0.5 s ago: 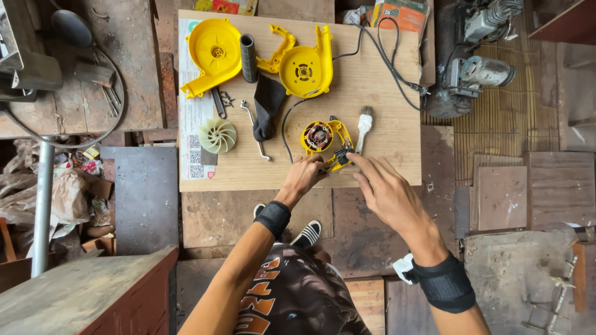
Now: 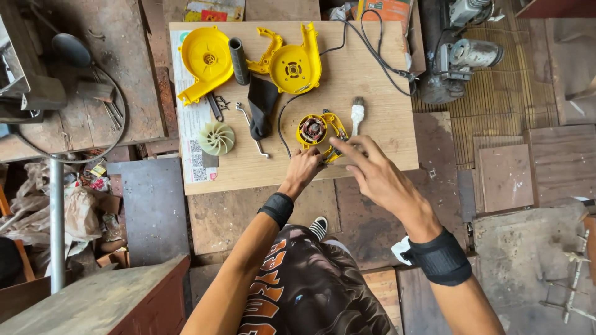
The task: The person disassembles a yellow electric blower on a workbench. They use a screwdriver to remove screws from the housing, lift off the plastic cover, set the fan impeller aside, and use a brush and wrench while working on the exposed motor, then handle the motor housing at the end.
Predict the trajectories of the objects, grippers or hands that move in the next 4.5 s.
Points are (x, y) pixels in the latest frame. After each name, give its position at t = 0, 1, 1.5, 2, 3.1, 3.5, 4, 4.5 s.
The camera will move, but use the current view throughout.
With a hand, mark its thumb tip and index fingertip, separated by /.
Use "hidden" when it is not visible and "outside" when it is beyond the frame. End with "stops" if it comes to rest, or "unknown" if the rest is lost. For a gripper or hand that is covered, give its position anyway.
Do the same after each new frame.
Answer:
yellow motor housing with handle: (319, 135) (320, 135) (326, 144) (326, 144) (328, 139) (327, 142) (319, 151) (319, 152)
wooden-handled screwdriver: (341, 158) (345, 157) (413, 128) (432, 101) (365, 95) (370, 91) stops
left hand: (325, 169)/(321, 158) (326, 169)/(325, 156) (331, 155)/(326, 147) (306, 100)/(307, 97) (322, 147)/(305, 126) (321, 151)/(303, 129) (323, 157)/(296, 139) (323, 160)/(299, 139)
right hand: (349, 169)/(335, 138) (351, 174)/(338, 153) (419, 140)/(419, 119) (431, 126)/(436, 121) (365, 130)/(368, 124) (358, 136)/(363, 117) (316, 166)/(309, 132) (316, 167)/(310, 133)

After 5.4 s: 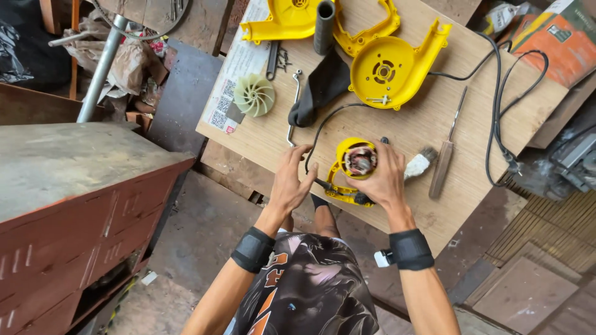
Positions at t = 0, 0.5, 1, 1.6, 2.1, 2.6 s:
yellow motor housing with handle: (353, 167) (372, 181) (362, 185) (361, 182) (364, 179) (373, 172)
left hand: (315, 164)/(309, 145) (333, 177)/(331, 144) (344, 202)/(344, 154) (338, 180)/(346, 145) (345, 169)/(357, 144) (345, 166)/(357, 139)
right hand: (347, 178)/(372, 140) (380, 177)/(375, 173) (372, 190)/(369, 170) (361, 195)/(379, 156) (356, 194)/(379, 153) (370, 186)/(394, 149)

